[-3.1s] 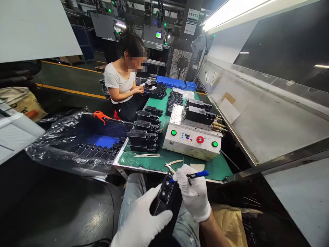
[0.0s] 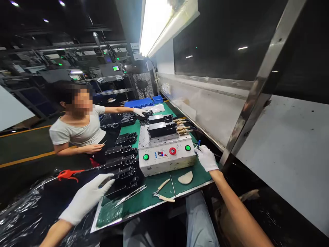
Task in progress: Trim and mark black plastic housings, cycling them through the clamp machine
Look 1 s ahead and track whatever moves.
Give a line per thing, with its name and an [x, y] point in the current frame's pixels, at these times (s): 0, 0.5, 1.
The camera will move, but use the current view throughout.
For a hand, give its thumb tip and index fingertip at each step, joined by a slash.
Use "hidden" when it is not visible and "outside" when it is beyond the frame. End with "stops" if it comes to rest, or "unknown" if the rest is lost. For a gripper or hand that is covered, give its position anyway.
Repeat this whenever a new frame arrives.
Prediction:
black plastic housing: [162, 130] [161, 129] [161, 123]
black plastic housing: [160, 119] [158, 119] [159, 111]
left hand: [114, 180]/[114, 177] [152, 114]/[151, 109] [158, 114]/[157, 111]
right hand: [195, 148]/[194, 150] [165, 124]/[168, 119] [156, 123]/[153, 114]

